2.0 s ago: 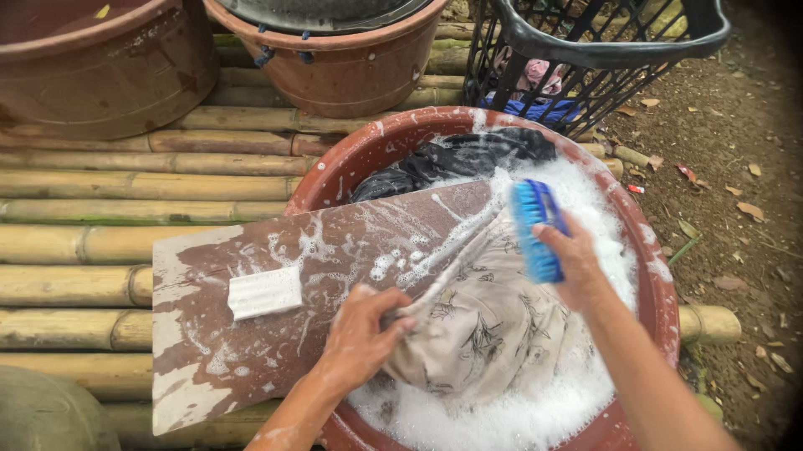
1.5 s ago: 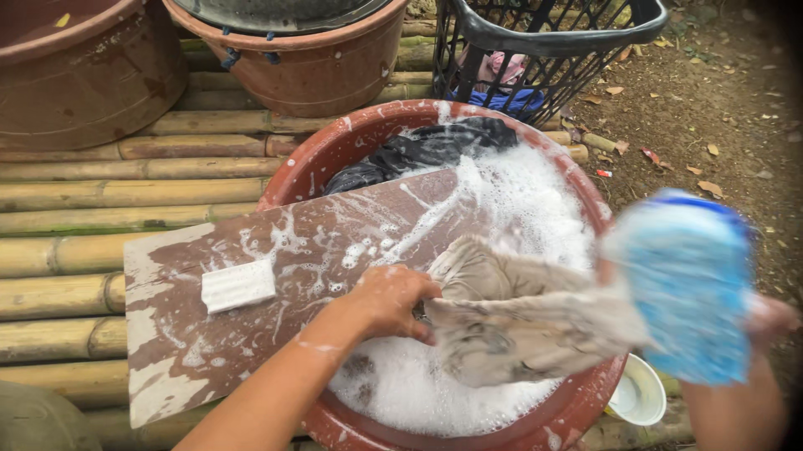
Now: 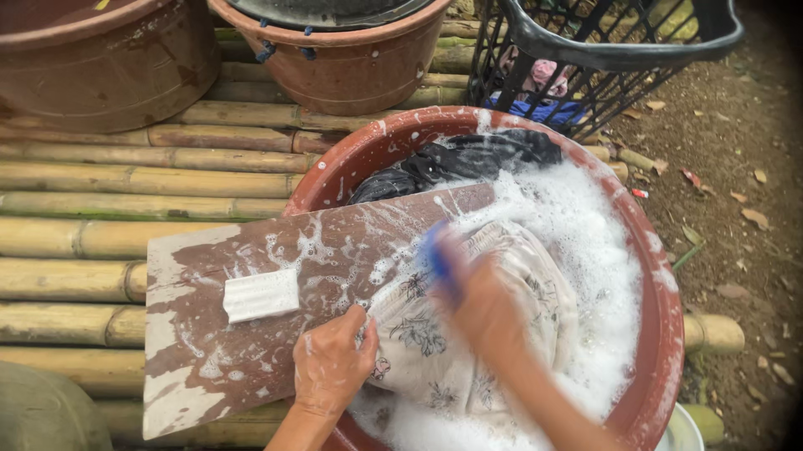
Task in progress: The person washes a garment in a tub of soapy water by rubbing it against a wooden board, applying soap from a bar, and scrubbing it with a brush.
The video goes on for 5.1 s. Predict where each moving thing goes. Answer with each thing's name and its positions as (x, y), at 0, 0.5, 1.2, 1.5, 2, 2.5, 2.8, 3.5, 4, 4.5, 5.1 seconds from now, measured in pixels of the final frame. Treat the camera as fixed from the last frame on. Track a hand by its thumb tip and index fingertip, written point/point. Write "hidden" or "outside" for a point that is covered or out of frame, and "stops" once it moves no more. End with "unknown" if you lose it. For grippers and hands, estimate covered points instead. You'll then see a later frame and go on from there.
blue scrub brush: (440, 257) (398, 335) (579, 268) (519, 304) (461, 313) (411, 321) (507, 238) (527, 222) (568, 246) (610, 263) (542, 390)
cream floral-print garment: (474, 319) (492, 309) (484, 327) (524, 354) (729, 402) (521, 309) (479, 335) (473, 327) (482, 321) (505, 317) (530, 337)
left hand: (371, 322)/(357, 331) (372, 325)/(358, 331) (389, 322)/(374, 322) (482, 341)/(472, 335) (491, 429)/(479, 397) (376, 311)/(362, 303) (371, 320)/(358, 311) (374, 326)/(360, 314) (377, 326)/(363, 316) (400, 330)/(379, 316) (447, 352)/(435, 350)
right hand: (451, 286)/(458, 246) (420, 339)/(422, 284) (559, 270)/(590, 230) (555, 313)/(515, 258) outside (439, 332)/(427, 289) (494, 271)/(503, 232) (501, 247)/(504, 220) (538, 279)/(548, 245) (597, 256)/(623, 232) (555, 369)/(531, 372)

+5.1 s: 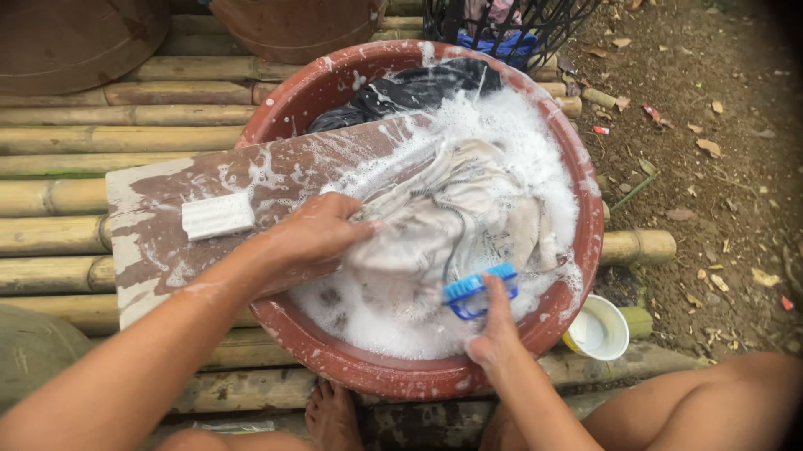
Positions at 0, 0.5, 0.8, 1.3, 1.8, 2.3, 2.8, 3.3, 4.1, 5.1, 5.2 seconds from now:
blue scrub brush: (481, 292) (498, 137) (542, 245) (478, 254) (503, 258) (465, 335) (521, 259) (650, 130) (376, 155) (399, 221) (503, 189)
cream floral-print garment: (445, 225) (436, 260) (447, 236) (427, 244) (433, 260) (438, 247) (438, 265) (540, 222) (402, 233) (407, 218) (399, 219)
left hand: (374, 239)/(370, 244) (329, 347)/(331, 332) (415, 265)/(424, 259) (441, 240)/(442, 242) (438, 246)/(434, 253) (400, 253)/(394, 232) (372, 293)/(365, 281) (409, 301)/(426, 293) (308, 240)/(296, 240) stops
right hand: (489, 271)/(474, 281) (525, 132)/(498, 123) (551, 226)/(535, 236) (485, 254)/(466, 246) (534, 260)/(470, 245) (485, 348)/(446, 325) (549, 279)/(543, 228) (625, 162)/(631, 118) (383, 189)/(382, 159) (410, 245)/(404, 214) (474, 202)/(483, 177)

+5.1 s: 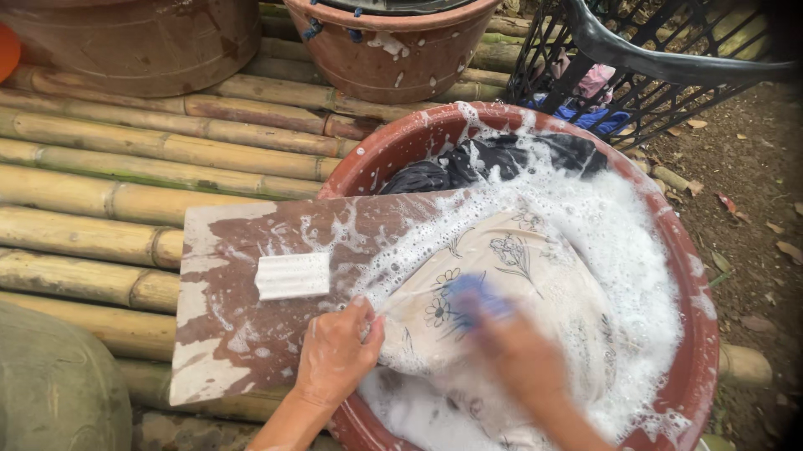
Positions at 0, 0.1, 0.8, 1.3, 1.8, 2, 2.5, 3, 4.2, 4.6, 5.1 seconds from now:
blue scrub brush: (477, 302) (602, 282) (423, 327) (412, 317) (489, 269) (585, 277) (753, 318) outside (562, 220) (549, 221) (544, 210)
cream floral-print garment: (502, 313) (491, 311) (519, 313) (509, 299) (513, 335) (533, 355) (588, 354) (713, 403) (494, 301) (494, 306) (495, 308)
left hand: (381, 319)/(368, 317) (379, 321)/(366, 319) (378, 323)/(367, 320) (380, 320)/(369, 317) (455, 317)/(432, 310) (482, 336)/(469, 327) (479, 347)/(483, 338) (549, 443)/(559, 441) (385, 324)/(374, 309) stops
right hand: (487, 332)/(485, 295) (564, 290)/(575, 261) (467, 344)/(460, 309) (436, 321)/(435, 283) (510, 273)/(480, 218) (597, 297)/(557, 228) outside/(711, 270) outside (531, 231)/(537, 207) (523, 246)/(524, 218) (517, 241)/(520, 214)

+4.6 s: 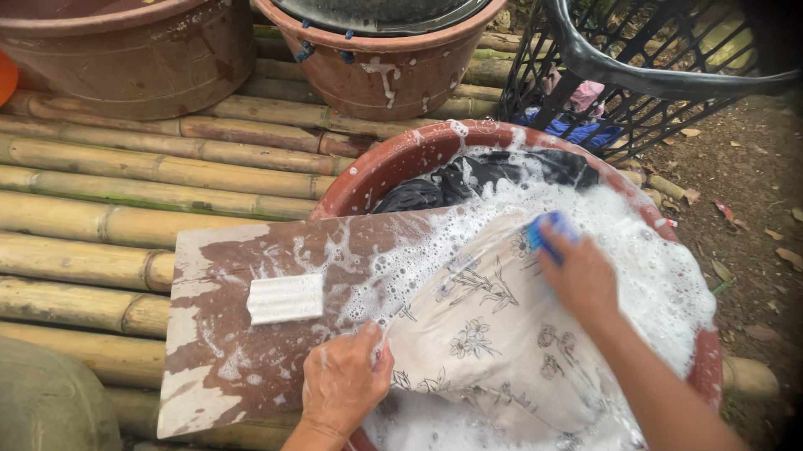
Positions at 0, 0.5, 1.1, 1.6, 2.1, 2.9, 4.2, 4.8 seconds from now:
blue scrub brush: (551, 236) (546, 224) (452, 311) (527, 247) (537, 207) (558, 295) (523, 274) outside
cream floral-print garment: (496, 326) (497, 328) (513, 314) (498, 330) (494, 326) (488, 319) (522, 368) (633, 393)
left hand: (384, 347)/(375, 333) (386, 347)/(376, 332) (386, 346)/(378, 328) (385, 345)/(376, 328) (387, 347)/(378, 333) (383, 343)/(377, 327) (465, 346)/(457, 345) (517, 305)/(513, 305)
right hand: (525, 262)/(526, 232) (519, 256)/(521, 228) (463, 316)/(456, 277) (511, 275)/(507, 251) (508, 229)/(515, 203) (531, 318)/(545, 277) (551, 273)/(513, 239) outside

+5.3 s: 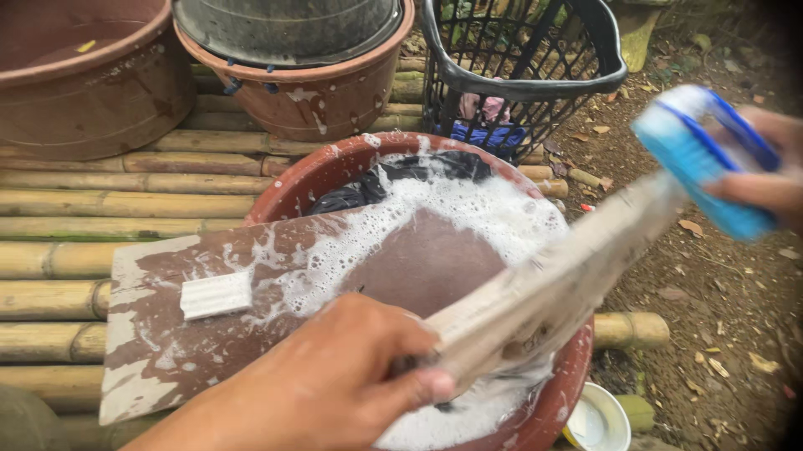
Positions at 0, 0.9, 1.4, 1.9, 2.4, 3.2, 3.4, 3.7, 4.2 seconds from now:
blue scrub brush: (706, 160) (327, 296) (382, 286) (446, 270) (482, 255) (412, 262) (514, 241) (499, 307) (525, 244)
cream floral-print garment: (546, 294) (410, 280) (398, 280) (395, 285) (392, 283) (391, 286) (409, 286) (423, 280) (387, 336)
left hand: (425, 377)/(413, 372) (295, 320)/(287, 312) (289, 318)/(281, 315) (295, 319)/(286, 319) (294, 315)/(285, 319) (299, 322)/(290, 321) (312, 322)/(298, 316) (357, 309)/(359, 306) (256, 377)/(250, 369)
right hand: (667, 171)/(681, 123) (342, 304)/(333, 270) (387, 313)/(387, 278) (431, 289)/(432, 266) (449, 277)/(450, 248) (413, 286)/(411, 253) (503, 235)/(526, 214) (502, 301)/(508, 300) (538, 234)/(522, 231)

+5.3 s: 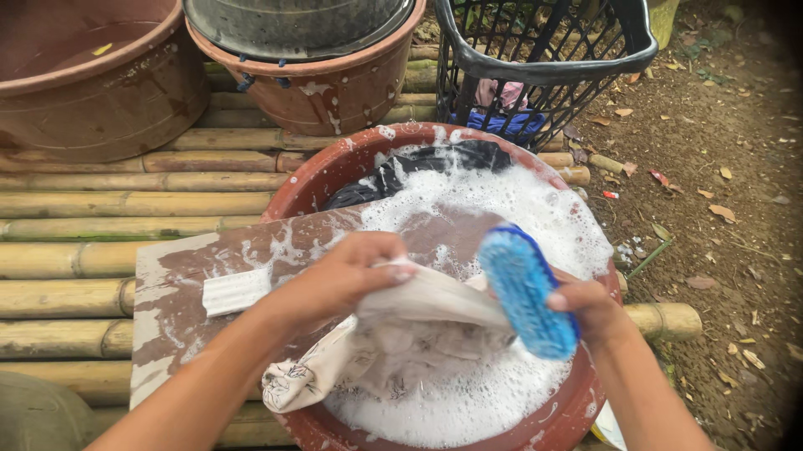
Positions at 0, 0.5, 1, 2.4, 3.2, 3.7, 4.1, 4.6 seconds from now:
blue scrub brush: (528, 291) (687, 236) (388, 279) (440, 284) (381, 304) (352, 317) (497, 234) (645, 322)
cream floral-print garment: (408, 332) (487, 353) (423, 299) (407, 309) (427, 306) (427, 304) (418, 321) (444, 336)
left hand: (412, 275)/(404, 282) (342, 401)/(354, 386) (325, 303)/(315, 295) (320, 304)/(312, 300) (319, 305)/(310, 302) (321, 307)/(313, 302) (369, 299)/(368, 294) (398, 317)/(410, 312)
right hand: (556, 307)/(497, 273) (700, 240)/(642, 223) (407, 297)/(396, 268) (451, 294)/(449, 270) (407, 316)/(402, 283) (379, 332)/(370, 296) (500, 238)/(504, 203) (658, 346)/(631, 269)

